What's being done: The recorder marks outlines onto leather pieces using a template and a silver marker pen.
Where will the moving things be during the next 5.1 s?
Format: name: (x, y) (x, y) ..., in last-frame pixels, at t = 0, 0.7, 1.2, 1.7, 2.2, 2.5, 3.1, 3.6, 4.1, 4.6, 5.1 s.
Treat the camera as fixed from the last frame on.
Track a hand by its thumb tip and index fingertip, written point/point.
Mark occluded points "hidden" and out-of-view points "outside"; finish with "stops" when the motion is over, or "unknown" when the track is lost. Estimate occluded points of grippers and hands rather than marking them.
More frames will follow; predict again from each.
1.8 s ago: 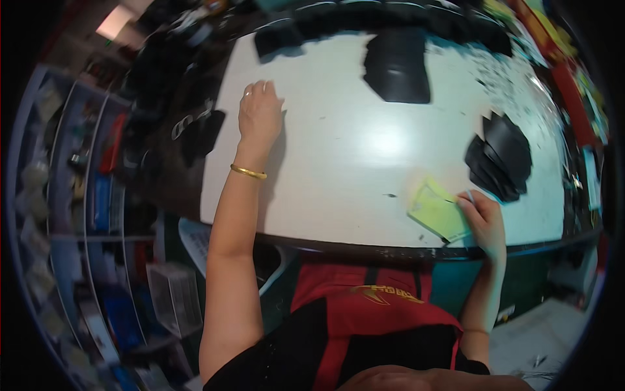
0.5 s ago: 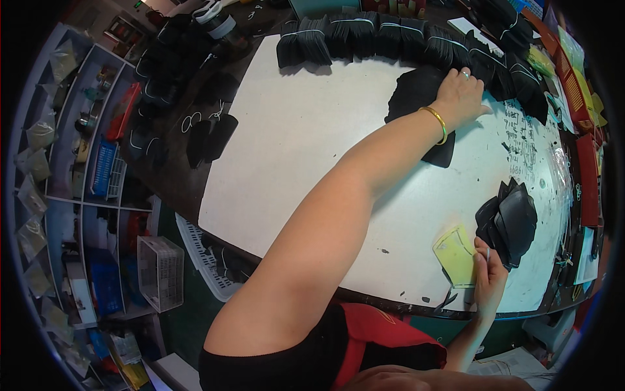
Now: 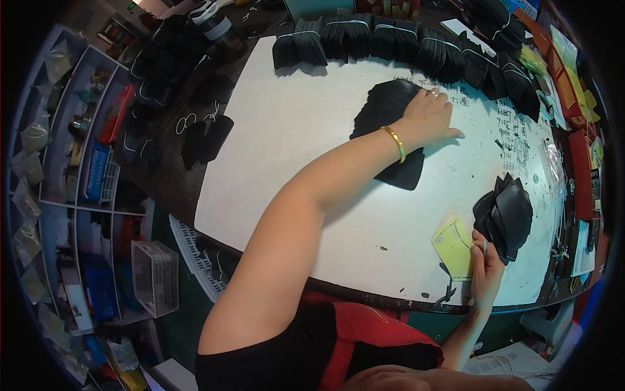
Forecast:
yellow-green template: (453, 250) (429, 247) (452, 232) (413, 238) (383, 254) (384, 254) (383, 252) (384, 251) (375, 250) (383, 251) (384, 250)
silver marker pen: (485, 247) (468, 243) (490, 244) (442, 245) (411, 243) (408, 245) (416, 256) (430, 257) (392, 241) (450, 262) (486, 257)
stack of black leather pieces: (387, 122) (381, 145) stops
black leather piece: hidden (354, 188) (389, 252) (389, 263) (379, 272) (381, 273) (405, 244) hidden hidden hidden hidden
left hand: (458, 137)/(444, 107) (359, 215)/(374, 202) (380, 296)/(390, 279) (360, 270)/(373, 261) (355, 270)/(366, 263) (356, 272)/(369, 262) (355, 269)/(391, 262) (375, 288)/(392, 271) (381, 292)/(397, 275) (375, 279)/(395, 265) (376, 275)/(390, 267)
right hand: (476, 247)/(472, 243) (457, 243)/(452, 243) (473, 239)/(464, 234) (429, 249)/(429, 235) (404, 246)/(401, 235) (402, 247)/(398, 236) (406, 257)/(409, 238) (424, 244)/(426, 236) (367, 233)/(375, 230) (419, 252)/(432, 254) (422, 240)/(425, 237)

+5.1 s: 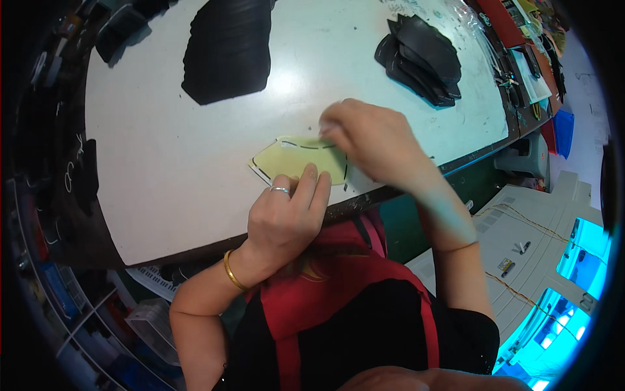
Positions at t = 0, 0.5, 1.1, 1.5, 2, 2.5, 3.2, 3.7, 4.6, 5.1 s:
yellow-green template: (296, 158) (396, 68) (296, 153) (296, 150) (274, 154) (293, 149) (296, 147) (366, 100) (298, 158) (257, 156)
silver marker pen: (424, 101) (457, 83) (334, 142) (351, 134) (258, 131) (292, 120) (336, 110) (427, 118) (348, 144) (274, 152)
black leather piece: hidden (278, 122) (309, 181) hidden hidden hidden hidden (391, 84) stops
black leather piece: hidden hidden hidden hidden hidden hidden hidden (293, 141) (314, 138) hidden
left hand: (306, 192)/(315, 173) (275, 165)/(283, 142) (275, 184)/(284, 166) (277, 192)/(300, 163) (303, 194)/(313, 169) (303, 187)/(320, 164) (301, 187)/(313, 164) (286, 180)/(292, 162) (277, 196)/(298, 167) (314, 209)/(316, 185)
right hand: (332, 123)/(335, 118) (431, 79)/(427, 74) (322, 140)/(317, 131) (339, 132)/(344, 114) (240, 133)/(247, 122) (345, 157)/(360, 160) (334, 112)/(331, 111) (399, 92)/(396, 91) (340, 154)/(339, 132) (263, 167)/(275, 159)

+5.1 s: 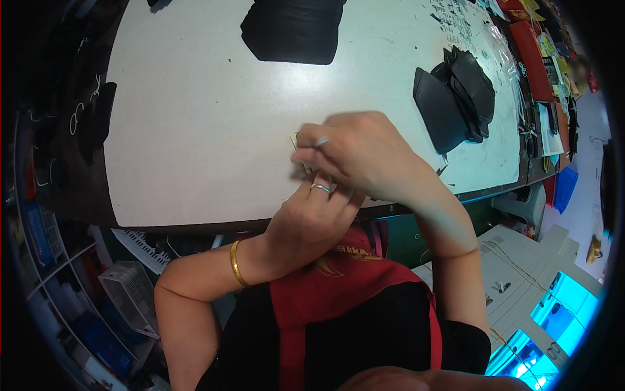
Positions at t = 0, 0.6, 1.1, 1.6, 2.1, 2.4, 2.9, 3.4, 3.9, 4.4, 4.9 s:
yellow-green template: (296, 142) (334, 151) (331, 149) (365, 141) (335, 153) (336, 149) (306, 143) (335, 150) (337, 149) (442, 110) (339, 164)
silver marker pen: (319, 143) (420, 174) (361, 145) (420, 144) (364, 154) (385, 149) (335, 151) (434, 154) (381, 112) (485, 131) (373, 158)
black leather piece: hidden hidden hidden (329, 154) (347, 181) hidden hidden hidden hidden (443, 110) (443, 110)
black leather piece: hidden hidden hidden hidden hidden hidden hidden hidden hidden (339, 114) (347, 190)
left hand: (341, 207)/(349, 185) (335, 195)/(355, 180) (331, 189)/(349, 174) (320, 185)/(330, 172) (309, 184)/(328, 163) (310, 181)/(338, 158) (350, 209)/(357, 182) (348, 187)/(364, 166) (339, 186)/(356, 169) (314, 145)/(325, 125) (312, 191)/(325, 176)
right hand: (305, 154)/(318, 149) (387, 162)/(401, 167) (364, 155)/(371, 145) (405, 131)/(400, 127) (355, 148)/(354, 131) (368, 154)/(373, 130) (312, 156)/(322, 152) (390, 141)/(407, 146) (379, 127)/(380, 120) (474, 121)/(466, 119) (363, 152)/(359, 144)

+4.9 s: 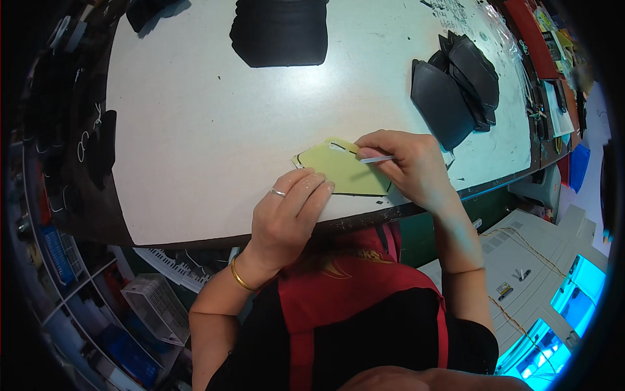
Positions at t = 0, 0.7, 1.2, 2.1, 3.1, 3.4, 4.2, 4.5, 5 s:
yellow-green template: (342, 169) (345, 161) (332, 165) (343, 162) (338, 159) (338, 153) (317, 155) (334, 151) (336, 149)
silver marker pen: (376, 159) (446, 159) (380, 136) hidden (370, 147) (387, 129) (319, 129) (423, 142) (430, 122)
black leather piece: (352, 195) hidden hidden hidden (443, 97) stops
left hand: (317, 198)/(328, 183) (336, 204)/(356, 179) (358, 207)/(368, 188) (346, 201)/(358, 188) (312, 188)/(323, 171) (310, 189)/(330, 164) (356, 200)/(362, 173) (350, 186)/(359, 161) (345, 183)/(359, 158)
right hand: (365, 154)/(360, 146) (403, 138)/(405, 131) (323, 150)/(342, 140) (379, 157)/(386, 148) (368, 147)/(362, 138) (373, 144)/(371, 124) (291, 134)/(303, 120) (381, 137)/(396, 136) (402, 121)/(398, 118)

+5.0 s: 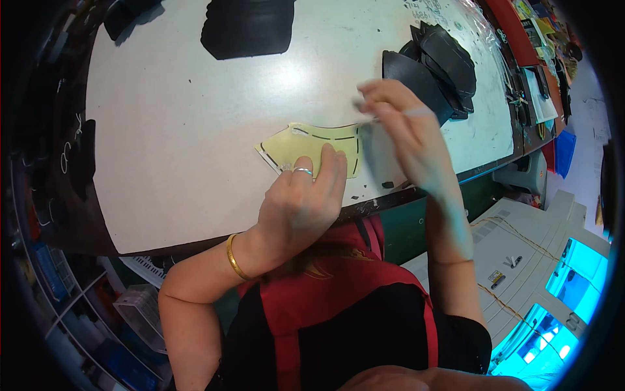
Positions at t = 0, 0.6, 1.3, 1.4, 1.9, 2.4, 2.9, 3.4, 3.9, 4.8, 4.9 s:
yellow-green template: (308, 148) (420, 98) (311, 156) (312, 154) (310, 150) (308, 152) (309, 151) (305, 150) (396, 81) (319, 149) (316, 145)
silver marker pen: (402, 114) (371, 129) (338, 144) (338, 136) (397, 112) (346, 116) (406, 140) (417, 113) (424, 91) (341, 123) (351, 116)
black leather piece: hidden (252, 48) (319, 182) (325, 178) hidden hidden hidden hidden (409, 77) stops
black leather piece: hidden hidden hidden hidden hidden hidden hidden hidden (313, 124) (335, 172) (336, 170)
left hand: (319, 181)/(331, 155) (255, 88)/(260, 65) (287, 186)/(299, 168) (286, 188)/(304, 165) (317, 194)/(328, 169) (332, 194)/(335, 166) (323, 188)/(337, 163) (308, 186)/(324, 168) (274, 161)/(290, 137) (291, 188)/(307, 163) (288, 189)/(311, 161)
right hand: (373, 115)/(369, 113) (450, 102)/(452, 96) (340, 143)/(333, 131) (341, 141)/(335, 126) (350, 123)/(356, 115) (297, 132)/(310, 124) (363, 136)/(377, 135) (326, 135)/(329, 126) (423, 97)/(422, 90) (339, 130)/(334, 118) (344, 132)/(342, 115)

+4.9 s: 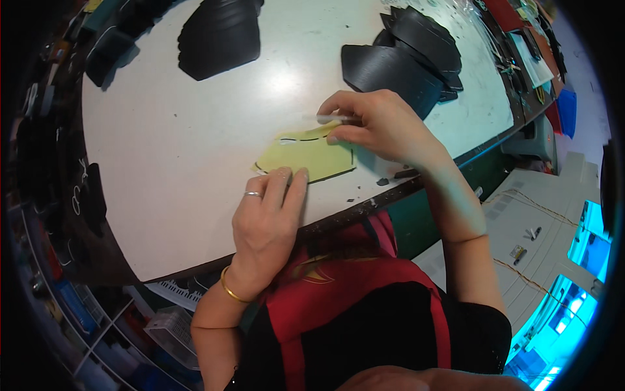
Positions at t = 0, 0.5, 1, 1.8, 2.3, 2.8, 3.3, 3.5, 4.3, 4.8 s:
yellow-green template: (307, 153) (305, 156) (301, 159) (304, 154) (398, 72) (302, 157) (298, 153) (304, 152) (291, 157) (300, 153)
silver marker pen: (337, 118) (363, 118) (325, 118) (399, 105) (427, 68) (330, 133) (347, 120) (356, 101) (320, 115) (407, 154)
black leather piece: (327, 177) hidden hidden hidden (391, 77) stops
black leather piece: hidden hidden hidden hidden (231, 60) (319, 180) (315, 128) hidden hidden hidden
left hand: (286, 201)/(303, 171) (321, 197)/(331, 169) (338, 198)/(337, 174) (324, 189)/(333, 166) (246, 107)/(249, 85) (286, 193)/(290, 177) (287, 196)/(302, 165) (297, 192)/(313, 162) (322, 192)/(331, 167) (316, 190)/(329, 169)
right hand: (332, 136)/(328, 119) (327, 127)/(331, 109) (279, 146)/(289, 135) (357, 120)/(353, 118) (430, 72)/(427, 69) (328, 136)/(318, 129) (334, 137)/(331, 117) (348, 113)/(349, 99) (288, 132)/(303, 124) (350, 154)/(361, 154)

